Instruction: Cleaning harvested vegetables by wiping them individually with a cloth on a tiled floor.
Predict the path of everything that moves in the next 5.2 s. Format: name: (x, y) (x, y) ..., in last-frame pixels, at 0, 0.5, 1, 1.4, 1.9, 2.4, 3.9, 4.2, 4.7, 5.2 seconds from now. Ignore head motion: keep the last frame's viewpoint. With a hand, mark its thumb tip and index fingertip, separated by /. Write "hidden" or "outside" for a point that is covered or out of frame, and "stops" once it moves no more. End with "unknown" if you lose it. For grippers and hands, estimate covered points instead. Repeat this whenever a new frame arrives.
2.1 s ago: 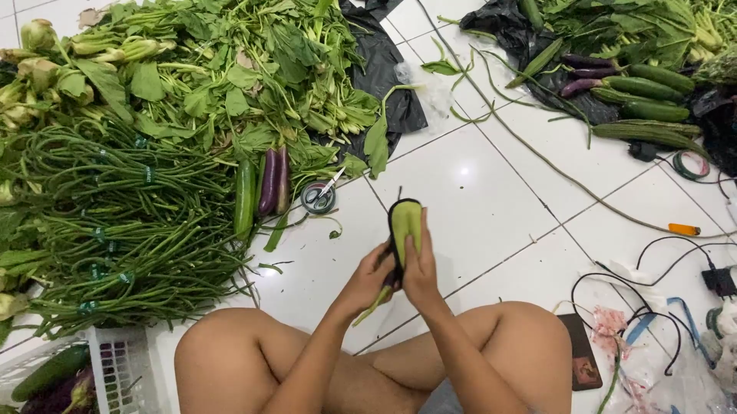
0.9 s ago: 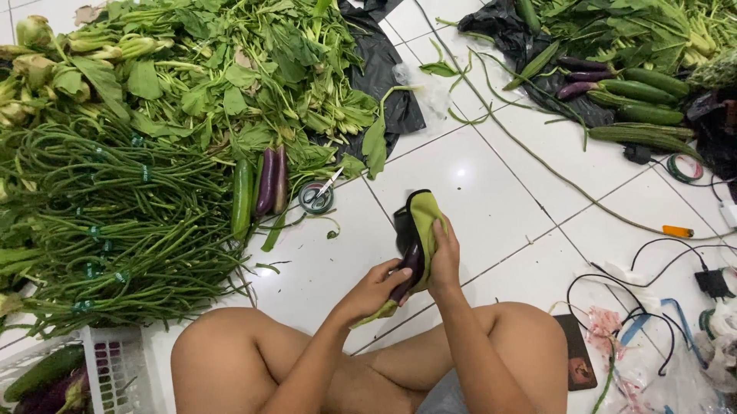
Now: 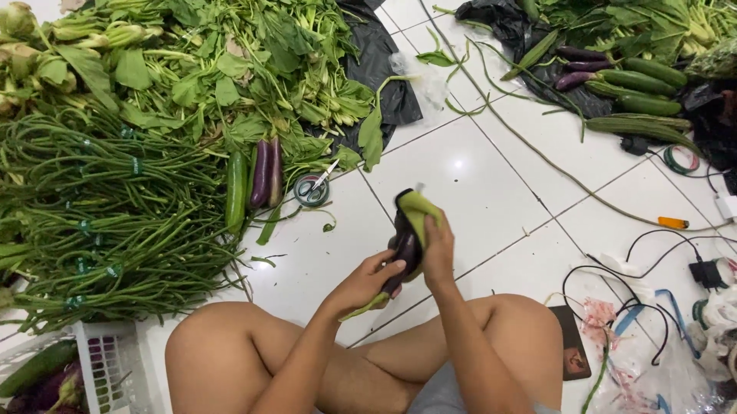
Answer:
long purple eggplant with green stem: (405, 251) (378, 235) (406, 250) (391, 243) (387, 258) (400, 248) (397, 258) (407, 255) (388, 236) (407, 256)
green and dark gray cloth: (416, 223) (390, 228) (415, 221) (401, 227) (396, 227) (408, 232) (412, 230) (420, 224) (397, 238) (420, 221)
left hand: (405, 262)/(407, 270) (375, 230)/(378, 253) (401, 263)/(408, 263) (385, 244)/(388, 265) (387, 246)/(395, 252) (391, 253)/(395, 271) (400, 261)/(404, 271) (399, 264)/(398, 279) (386, 242)/(394, 250) (401, 269)/(398, 282)
right hand: (426, 217)/(422, 202) (394, 237)/(385, 243) (428, 220)/(428, 198) (424, 215)/(400, 221) (402, 236)/(419, 203) (433, 208)/(399, 215) (428, 228)/(434, 203) (446, 218)/(419, 220) (415, 238)/(394, 236) (432, 212)/(425, 189)

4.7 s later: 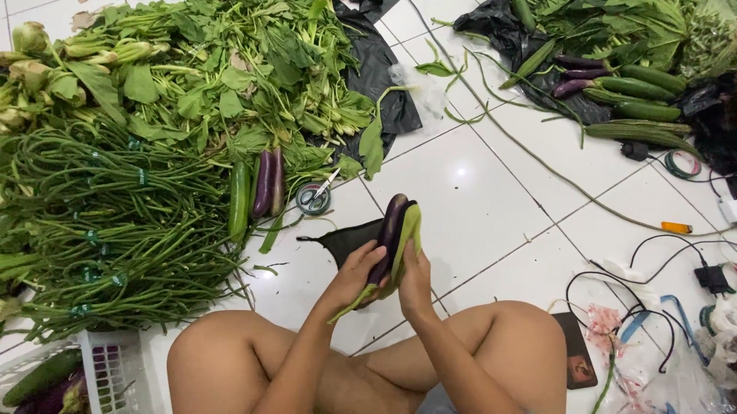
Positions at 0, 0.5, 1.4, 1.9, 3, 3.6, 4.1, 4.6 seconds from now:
long purple eggplant with green stem: (387, 240) (406, 261) (387, 253) (383, 259) (390, 255) (377, 240) (403, 264) (376, 254)
green and dark gray cloth: (396, 243) (419, 226) (402, 233) (390, 236) (404, 228) (389, 239) (417, 242) (387, 237)
left hand: (385, 246)/(393, 255) (400, 274)/(398, 286) (391, 261)/(396, 260) (387, 252)/(388, 265) (387, 262)/(391, 274) (381, 243)/(385, 264) (395, 270)/(389, 289) (379, 249)/(386, 259)
right hand: (415, 243)/(394, 241) (430, 216)/(424, 194) (420, 235)/(419, 212) (407, 237)/(397, 237) (425, 229)/(421, 209) (399, 245)/(383, 245) (426, 224)/(416, 223) (388, 244)/(401, 217)

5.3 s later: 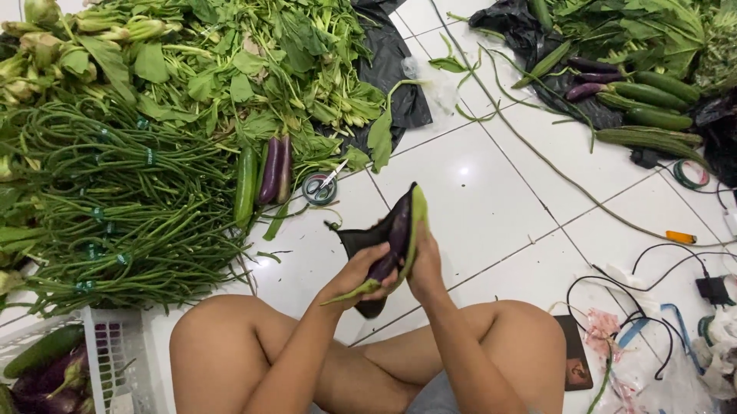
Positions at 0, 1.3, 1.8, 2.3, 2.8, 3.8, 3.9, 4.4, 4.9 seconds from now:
long purple eggplant with green stem: (395, 240) (393, 252) (415, 256) (385, 251) (412, 260) (402, 251) (407, 256) (392, 230) (404, 248)
green and dark gray cloth: (398, 230) (405, 223) (422, 234) (398, 226) (424, 236) (410, 225) (418, 233) (395, 255) (421, 224)
left hand: (387, 241)/(388, 267) (401, 252)/(403, 256) (404, 262)/(396, 282) (389, 244)/(394, 255) (399, 267)/(399, 283) (406, 264)/(399, 271) (404, 267)/(406, 274) (384, 235)/(388, 254) (407, 261)/(406, 268)
right hand: (423, 214)/(402, 219) (412, 232)/(426, 201) (449, 207)/(417, 225) (399, 240)/(416, 208) (444, 215)/(417, 225) (421, 216)/(417, 200) (426, 214)/(419, 211) (410, 215)/(386, 218) (438, 213)/(432, 204)

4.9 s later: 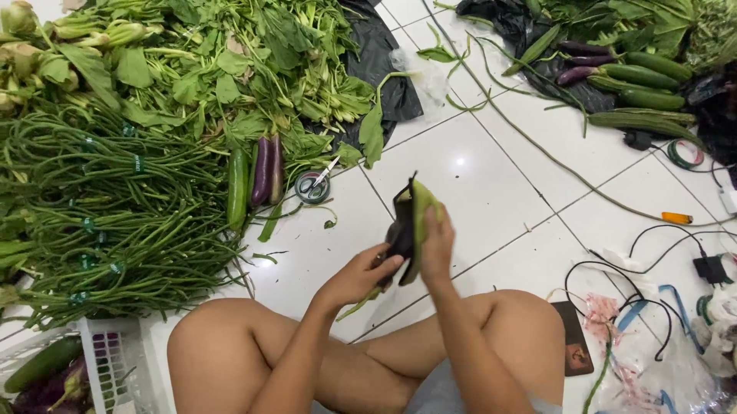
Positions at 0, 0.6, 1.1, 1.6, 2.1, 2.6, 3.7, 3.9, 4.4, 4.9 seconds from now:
long purple eggplant with green stem: (398, 246) (371, 215) (401, 237) (376, 217) (381, 220) (394, 237) (390, 230) (387, 228) (391, 226) (397, 217)
green and dark gray cloth: (415, 221) (388, 225) (427, 218) (411, 219) (408, 223) (418, 217) (403, 227) (389, 231) (403, 232) (398, 231)
left hand: (401, 258)/(401, 265) (365, 219)/(372, 244) (398, 247)/(400, 257) (376, 225)/(381, 241) (378, 227)/(386, 244) (390, 237)/(387, 265) (387, 237)/(386, 258) (382, 235)/(382, 254) (386, 238)/(387, 252) (383, 250)/(385, 245)
right hand: (431, 210)/(425, 201) (388, 228)/(379, 236) (436, 207)/(453, 184) (441, 208)/(412, 195) (436, 211)/(396, 202) (450, 220)/(425, 206) (402, 231)/(392, 224) (392, 242)/(386, 220) (397, 236)/(396, 221) (391, 241)/(399, 222)

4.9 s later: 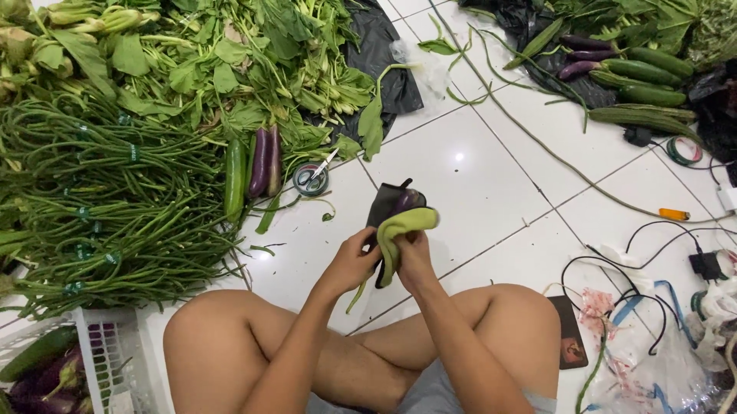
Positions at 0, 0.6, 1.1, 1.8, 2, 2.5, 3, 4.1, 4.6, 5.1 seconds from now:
long purple eggplant with green stem: (397, 213) (390, 249) (387, 230) (397, 258) (388, 230) (393, 261) (378, 216) (379, 221) (401, 263) (388, 225)
green and dark gray cloth: (398, 227) (411, 222) (394, 230) (419, 231) (388, 230) (407, 228) (373, 233) (381, 225) (411, 224) (388, 222)
left hand: (383, 245)/(385, 240) (394, 252)/(399, 256) (373, 238)/(387, 251) (396, 253)/(398, 269) (378, 240)/(383, 252) (400, 255)/(408, 260) (378, 232)/(387, 249) (373, 230)/(387, 230) (403, 251)/(409, 270) (386, 242)/(389, 236)
right hand: (391, 236)/(399, 217) (414, 215)/(421, 203) (395, 233)/(397, 219) (432, 209)/(427, 207) (393, 218)/(397, 209) (412, 206)/(420, 204) (376, 228)/(382, 215) (378, 215)/(384, 218) (425, 210)/(420, 210) (400, 228)/(397, 210)

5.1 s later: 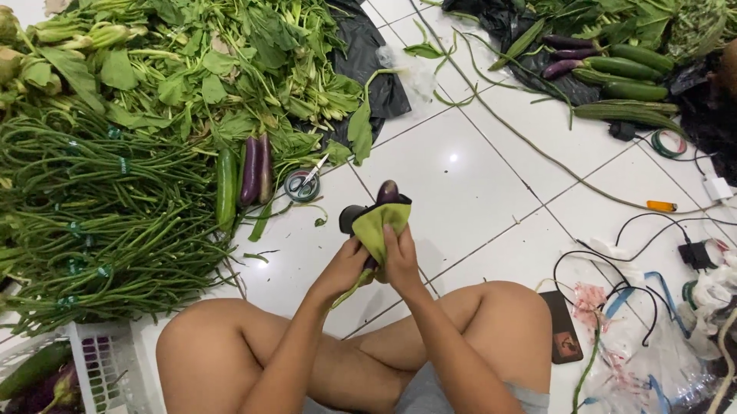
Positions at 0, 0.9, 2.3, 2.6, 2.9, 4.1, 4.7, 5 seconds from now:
long purple eggplant with green stem: (379, 228) (370, 223) (393, 254) (388, 257) (354, 219) (351, 219) (371, 222) (391, 226)
green and dark gray cloth: (379, 225) (370, 236) (401, 228) (403, 226) (384, 249) (380, 243) (382, 253) (396, 237)
left hand: (377, 245)/(381, 239) (365, 241)/(367, 229) (395, 257)/(399, 265) (382, 250)/(379, 265) (316, 209)/(348, 220) (344, 221)/(348, 215) (373, 235)/(363, 219) (389, 246)/(379, 228)
right hand: (390, 231)/(388, 212) (383, 235)/(379, 220) (406, 209)/(415, 199) (421, 205)/(414, 208) (388, 218)/(385, 226) (400, 217)/(383, 224) (397, 220)/(386, 219) (422, 217)/(406, 214)

